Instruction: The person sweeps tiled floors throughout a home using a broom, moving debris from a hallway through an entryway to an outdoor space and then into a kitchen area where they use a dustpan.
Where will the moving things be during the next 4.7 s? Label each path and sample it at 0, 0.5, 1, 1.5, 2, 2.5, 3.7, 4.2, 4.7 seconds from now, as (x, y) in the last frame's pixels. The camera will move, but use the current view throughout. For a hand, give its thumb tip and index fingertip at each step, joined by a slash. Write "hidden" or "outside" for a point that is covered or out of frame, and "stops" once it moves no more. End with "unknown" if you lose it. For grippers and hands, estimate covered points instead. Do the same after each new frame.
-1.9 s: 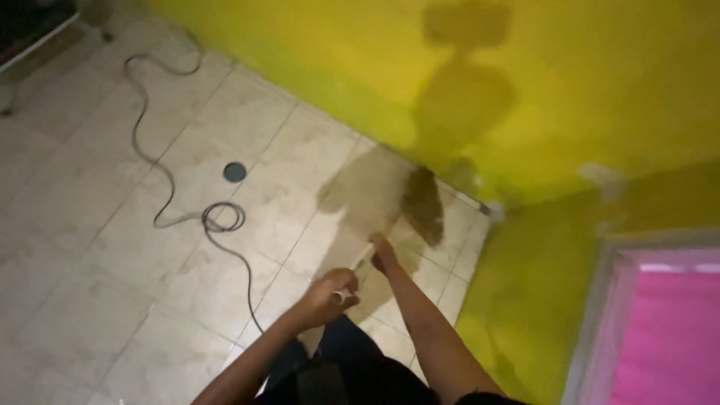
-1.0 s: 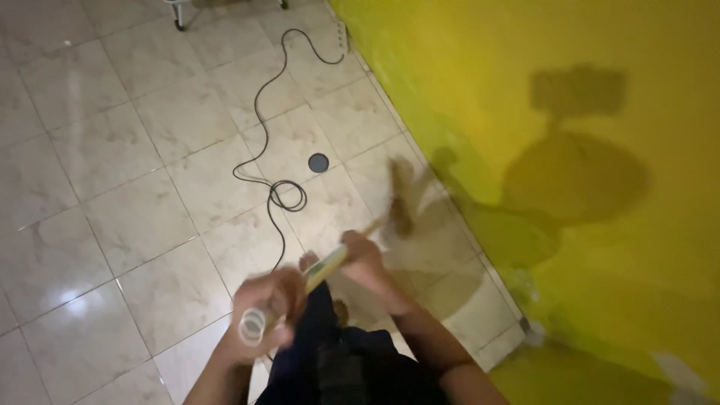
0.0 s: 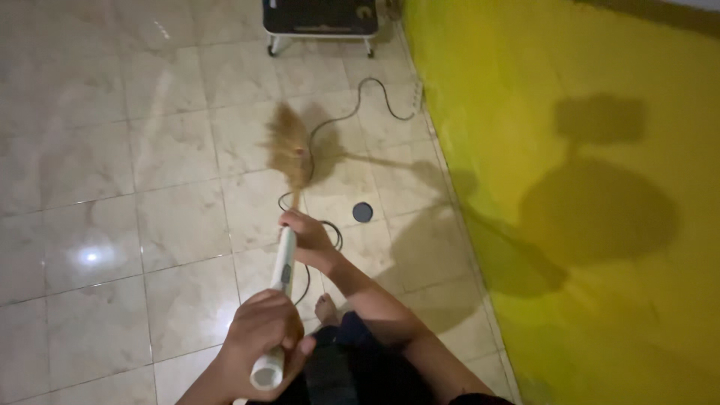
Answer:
straw broom with white handle: (294, 208) (385, 184) (244, 89) (296, 48) (184, 67) (191, 132) (107, 243) outside (28, 323)
left hand: (311, 335)/(284, 345) (324, 206)/(316, 211) (273, 128)/(261, 129) (255, 87)/(247, 92) (225, 107)/(214, 108) (4, 185)/(22, 208) outside outside outside
right hand: (282, 237)/(284, 231) (366, 197)/(367, 190) (252, 134)/(252, 133) (292, 96)/(294, 95) (201, 114)/(198, 115) (198, 182)/(194, 176) (141, 277)/(134, 272) (18, 312)/outside (105, 334)/(97, 342)

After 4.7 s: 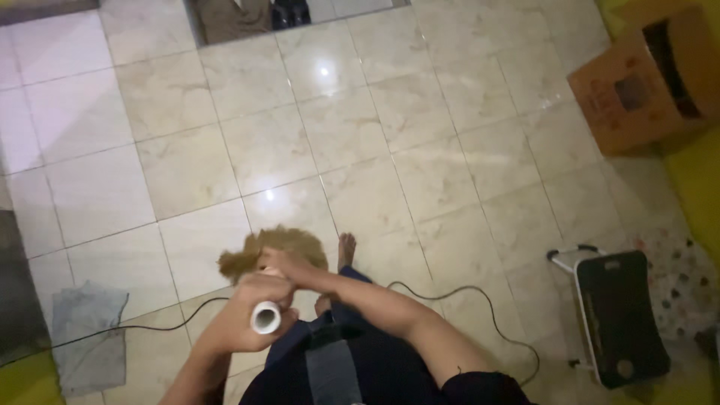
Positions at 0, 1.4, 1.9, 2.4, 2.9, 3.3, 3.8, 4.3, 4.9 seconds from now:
straw broom with white handle: (271, 261) (278, 32) outside (323, 54) outside (392, 91) outside (494, 41) (542, 79)
left hand: (295, 316)/(272, 312) (295, 76)/(286, 75) outside outside outside outside outside outside (546, 20)/(537, 22)
right hand: (263, 270)/(255, 264) (279, 59)/(273, 62) (297, 43)/(298, 27) (305, 84)/(310, 78) outside (374, 103)/(378, 99) (398, 22)/(401, 28) (454, 50)/(463, 49) (495, 93)/(502, 90)

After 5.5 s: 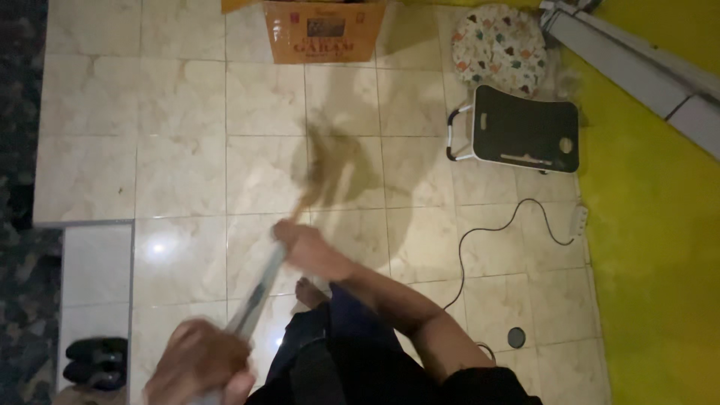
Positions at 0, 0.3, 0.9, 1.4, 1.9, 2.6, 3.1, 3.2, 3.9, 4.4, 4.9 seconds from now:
straw broom with white handle: (292, 219) (383, 163) (313, 75) (442, 9) (403, 36) (230, 62) (202, 138) (217, 162) (18, 213) (79, 321) (23, 189)
left hand: (253, 347)/(236, 353) (335, 200)/(330, 205) (376, 130)/(354, 132) (421, 54)/(418, 42) (396, 75)/(387, 60) (317, 80)/(310, 89) (81, 211)/(111, 229) (88, 206)/(101, 227) (138, 245)/(115, 262) (48, 290)/(37, 325) (72, 188)/(59, 195)
right hand: (283, 249)/(275, 236) (367, 175)/(368, 173) (302, 129)/(299, 122) (423, 47)/(427, 35) (389, 68)/(387, 56) (243, 115)/(238, 104) (225, 188)/(206, 180) (227, 204)/(216, 200) (85, 234)/(75, 227) (156, 335)/(148, 327) (81, 211)/(91, 213)

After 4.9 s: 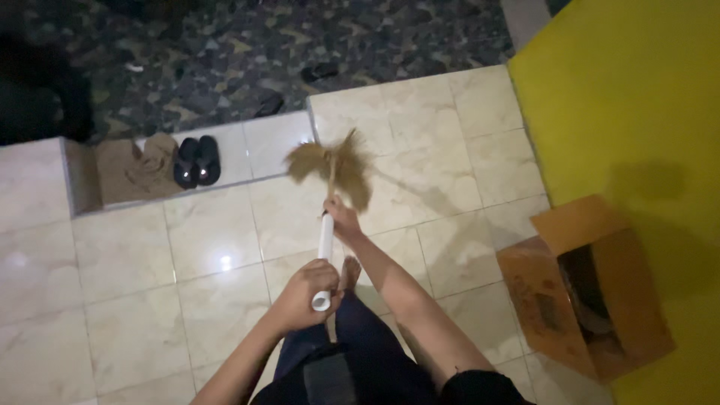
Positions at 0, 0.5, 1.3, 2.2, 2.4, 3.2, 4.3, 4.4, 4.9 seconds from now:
straw broom with white handle: (331, 200) (394, 173) (385, 96) (457, 172) (461, 93) (522, 107) (433, 49) (407, 46) outside
left hand: (339, 298)/(330, 296) (347, 271)/(320, 265) (384, 109)/(371, 109) (440, 109)/(427, 107) (450, 70)/(440, 68) (509, 26)/(504, 20) outside outside outside
right hand: (320, 208)/(320, 212) (361, 208)/(363, 191) (363, 118)/(365, 115) (425, 173)/(428, 178) (434, 115)/(439, 103) (485, 119)/(486, 119) (399, 76)/(398, 74) (381, 77)/(381, 75) (271, 32)/(260, 18)

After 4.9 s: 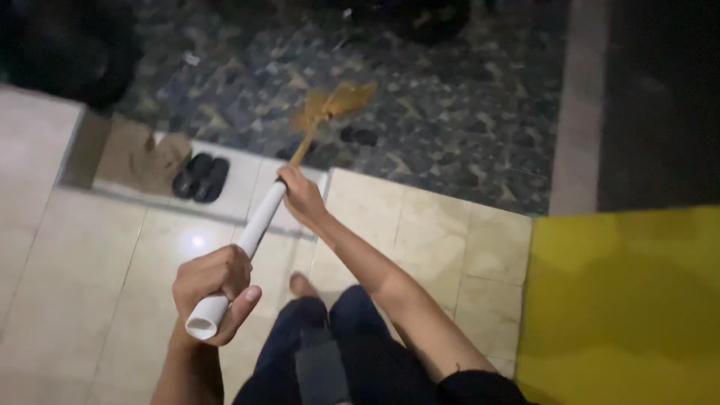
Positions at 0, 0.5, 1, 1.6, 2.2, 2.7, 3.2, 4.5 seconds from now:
straw broom with white handle: (292, 166) (216, 220) (240, 133) (242, 143) (155, 177) (73, 144) outside outside
left hand: (256, 284)/(226, 302) (219, 247)/(195, 250) (222, 211)/(203, 209) (240, 173)/(224, 176) (156, 176)/(134, 182) outside outside outside
right hand: (284, 188)/(278, 175) (228, 240)/(226, 226) (253, 177)/(254, 169) (250, 168)/(254, 166) (187, 206)/(191, 197) (128, 167)/(122, 164) outside outside

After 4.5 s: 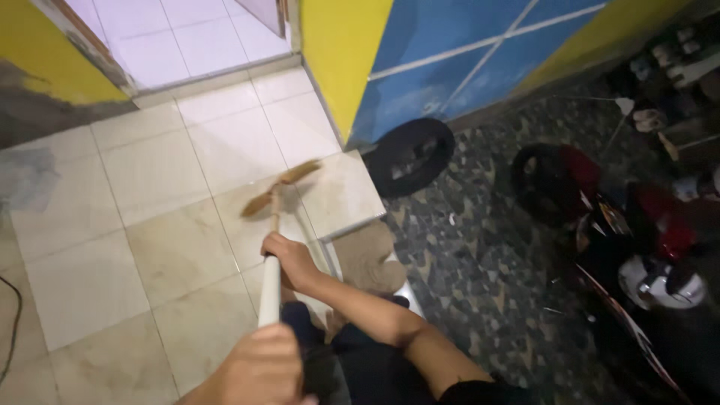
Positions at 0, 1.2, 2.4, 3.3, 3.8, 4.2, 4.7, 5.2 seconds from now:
straw broom with white handle: (274, 231) (193, 164) (274, 161) outside outside outside outside outside
left hand: (283, 396)/(276, 399) (171, 242)/(137, 240) (186, 149)/(166, 154) outside outside outside outside outside
right hand: (264, 260)/(265, 252) (191, 206)/(200, 196) (275, 176)/(280, 177) outside outside outside outside outside

